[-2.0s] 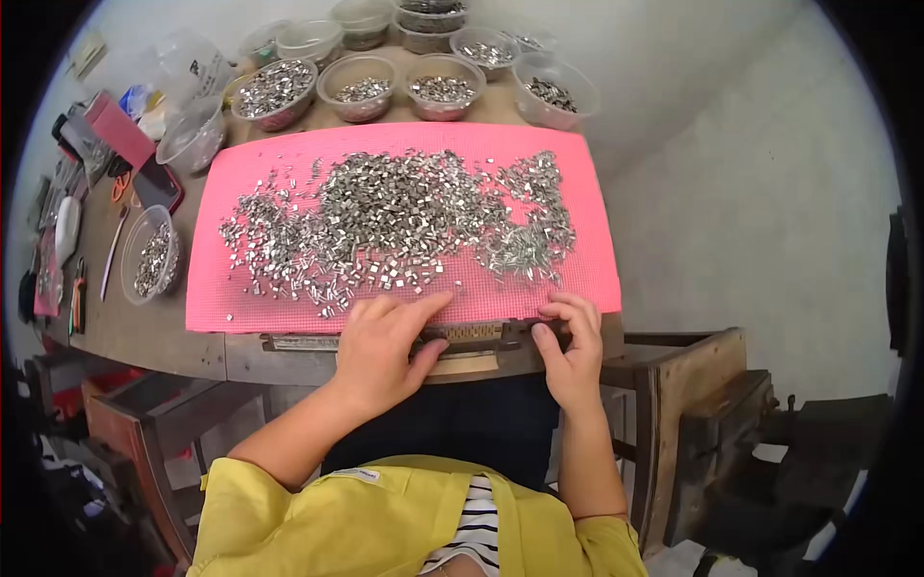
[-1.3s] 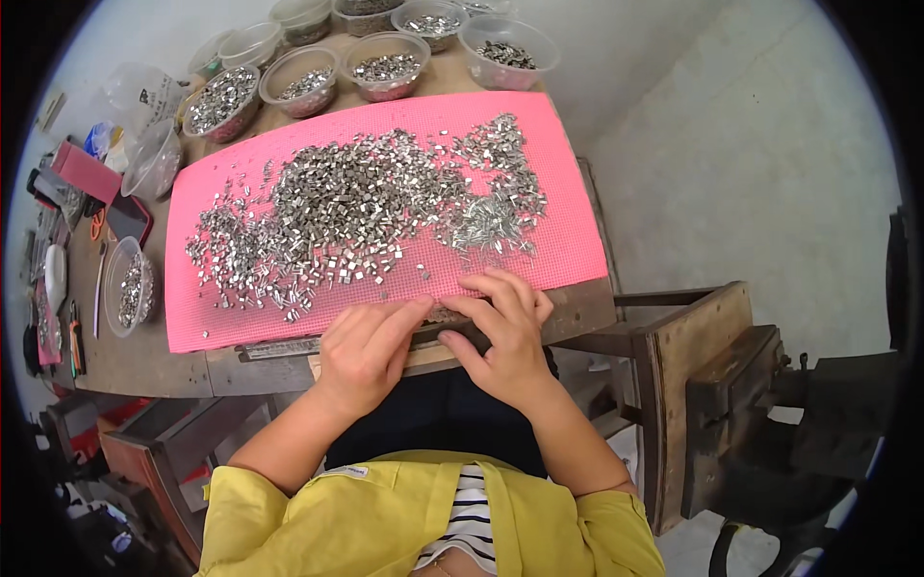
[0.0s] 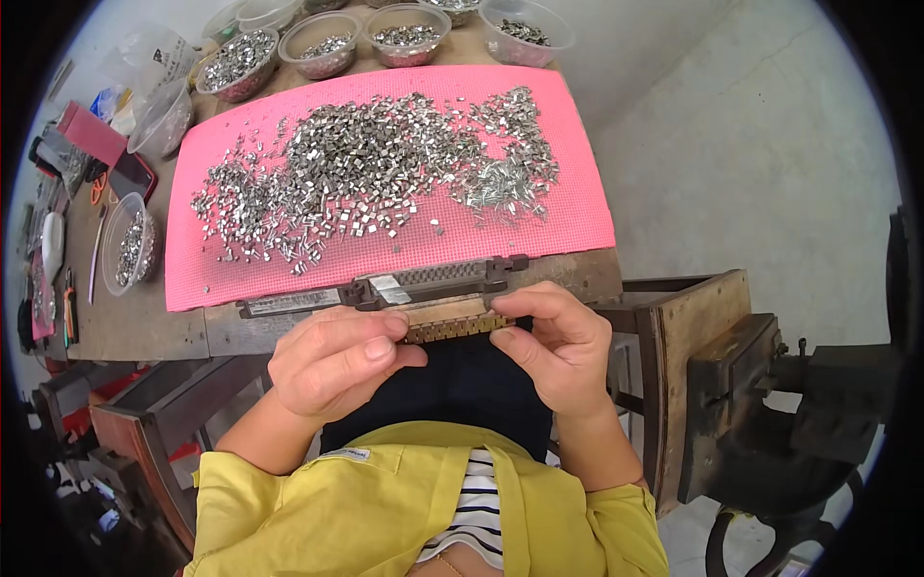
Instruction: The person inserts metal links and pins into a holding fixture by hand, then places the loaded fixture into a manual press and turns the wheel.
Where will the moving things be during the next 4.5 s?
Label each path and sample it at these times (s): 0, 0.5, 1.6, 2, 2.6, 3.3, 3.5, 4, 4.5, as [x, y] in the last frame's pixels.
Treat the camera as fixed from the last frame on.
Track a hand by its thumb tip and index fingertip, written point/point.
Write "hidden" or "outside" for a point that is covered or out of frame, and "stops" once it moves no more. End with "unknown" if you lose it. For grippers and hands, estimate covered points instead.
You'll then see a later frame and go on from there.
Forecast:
metal link watch band segment: [456, 327] [446, 326] [482, 218] [538, 13] hidden hidden hidden hidden hidden
left hand: [422, 356]/[395, 342] [416, 351]/[386, 334] [409, 308]/[387, 264] [380, 304]/[364, 270] [375, 306]/[379, 293] [380, 304]/[397, 289] [404, 208]/[416, 186] [435, 103]/[427, 99] [431, 103]/[432, 91]
right hand: [489, 337]/[494, 301] [483, 340]/[486, 311] [494, 223]/[484, 202] [563, 16]/outside [563, 184]/[557, 171] [552, 186]/[527, 166] [538, 160]/[528, 148] [494, 143]/[490, 147] [488, 146]/[489, 147]

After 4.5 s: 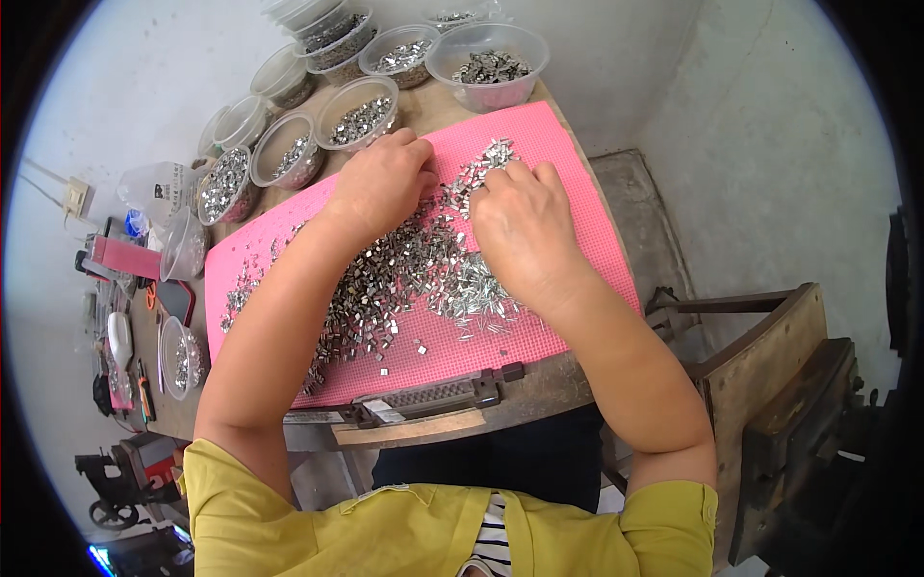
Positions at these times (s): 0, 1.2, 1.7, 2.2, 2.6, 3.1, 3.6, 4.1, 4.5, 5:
left hand: [422, 178]/[418, 164] [434, 363]/[437, 353] [430, 368]/[428, 358] [448, 397]/[449, 386] [460, 391]/[456, 384] [407, 350]/[404, 337] [423, 326]/[421, 318] [416, 325]/[415, 314] [414, 344]/[413, 334] [428, 394]/[423, 386]
right hand: [487, 217]/[489, 217] [559, 307]/[574, 309] [582, 323]/[587, 320] [494, 387]/[491, 372] [493, 397]/[482, 375] [537, 355]/[529, 341] [529, 339]/[521, 327] [529, 348]/[519, 341] [490, 386]/[477, 368] [482, 393]/[467, 379]

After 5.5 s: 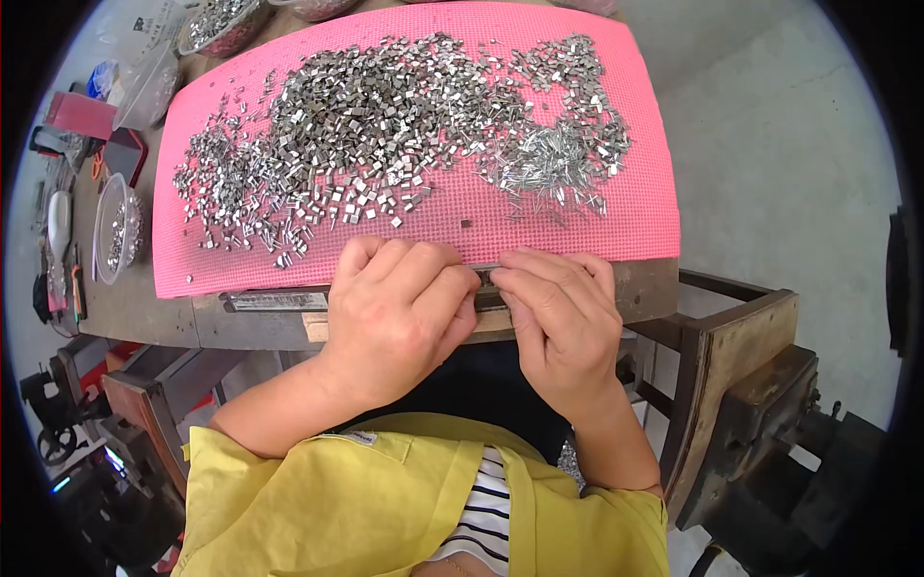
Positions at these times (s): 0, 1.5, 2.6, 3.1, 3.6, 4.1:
left hand: [450, 292]/[463, 284] [227, 243]/[215, 211] [203, 215]/[203, 214] [207, 203]/[209, 188] [203, 217]/[200, 208] [197, 222]/[194, 219]
right hand: [512, 298]/[502, 272] [463, 287]/[441, 265] [290, 245]/[294, 248] [292, 262]/[291, 255] [309, 290]/[299, 282] [316, 299]/[303, 288]

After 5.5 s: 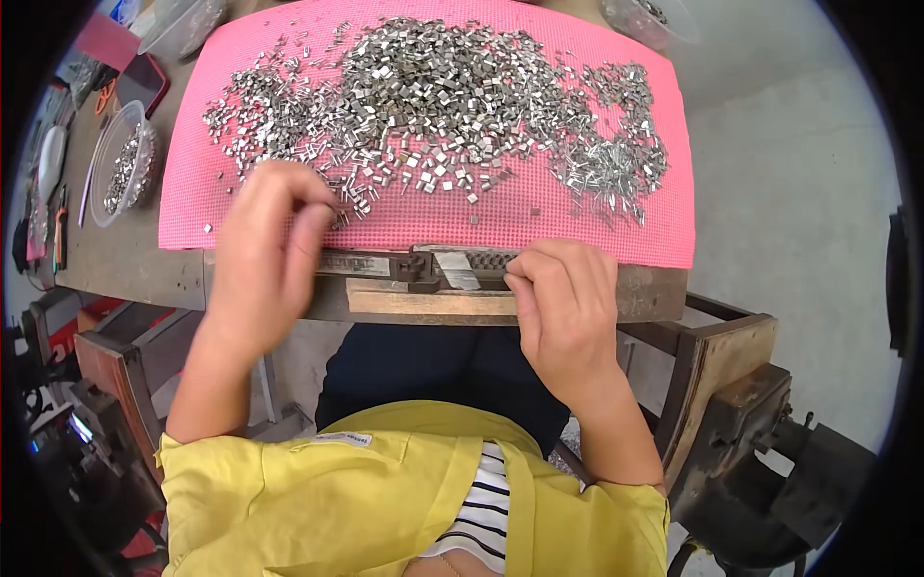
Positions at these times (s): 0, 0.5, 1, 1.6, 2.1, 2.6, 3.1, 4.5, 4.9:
left hand: [309, 204]/[308, 196] [446, 285]/[456, 274] [456, 272]/[473, 265] [446, 274]/[459, 264] [445, 273]/[464, 254] [441, 276]/[456, 266] [439, 275]/[453, 264] [437, 269]/[456, 248] [438, 261]/[466, 231]
right hand: [514, 283]/[517, 267] [501, 291]/[509, 269] [520, 284]/[517, 264] [511, 279]/[514, 268] [510, 279]/[516, 267] [509, 277]/[514, 266] [507, 275]/[513, 265] [499, 302]/[506, 285] [491, 340]/[481, 312]

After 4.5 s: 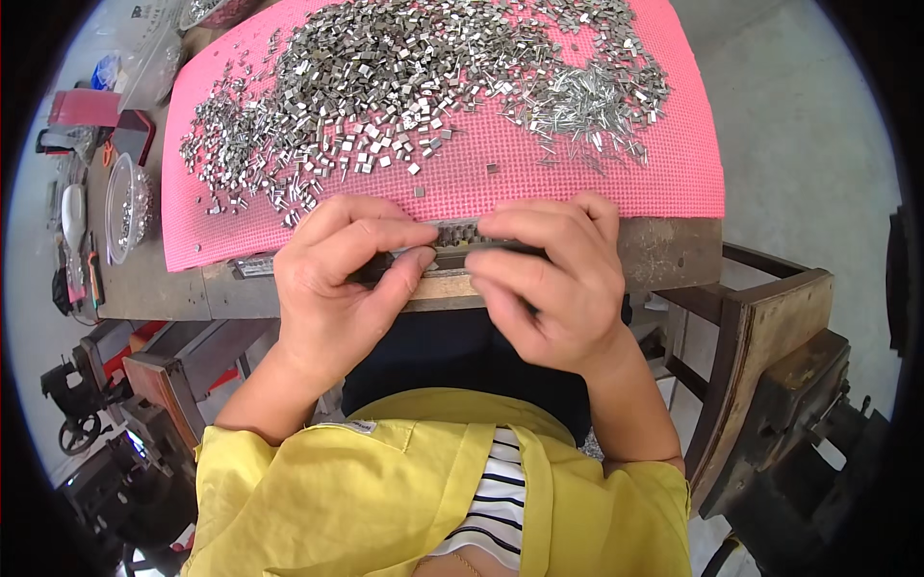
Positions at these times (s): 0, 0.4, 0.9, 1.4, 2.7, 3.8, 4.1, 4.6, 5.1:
left hand: [413, 254]/[423, 229] [409, 246]/[428, 209] [207, 218]/[194, 182] [222, 205]/[213, 188] [226, 165]/[219, 161] [207, 171]/[204, 167] [205, 172]/[201, 168] [176, 210]/[184, 202] [423, 256]/[420, 247]
right hand: [485, 283]/[482, 264] [492, 326]/[472, 296] [519, 291]/[534, 286] [357, 243]/[333, 229] [316, 215]/[297, 204] [257, 190]/[270, 182] [245, 194]/[258, 180] [522, 236]/[516, 227] [529, 268]/[518, 243]

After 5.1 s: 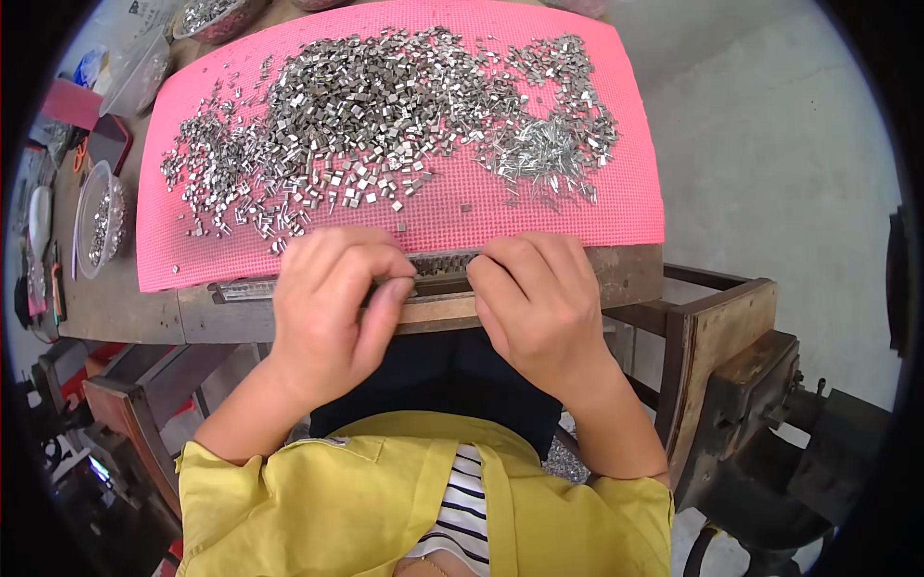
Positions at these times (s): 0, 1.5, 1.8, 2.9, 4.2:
left hand: [397, 280]/[396, 272] [392, 294]/[395, 243] [366, 306]/[365, 273] [337, 291]/[333, 275] [342, 215]/[344, 204]
right hand: [489, 290]/[480, 267] [504, 292]/[512, 246] [503, 296]/[515, 246] [489, 301]/[494, 249] [493, 247]/[473, 216]

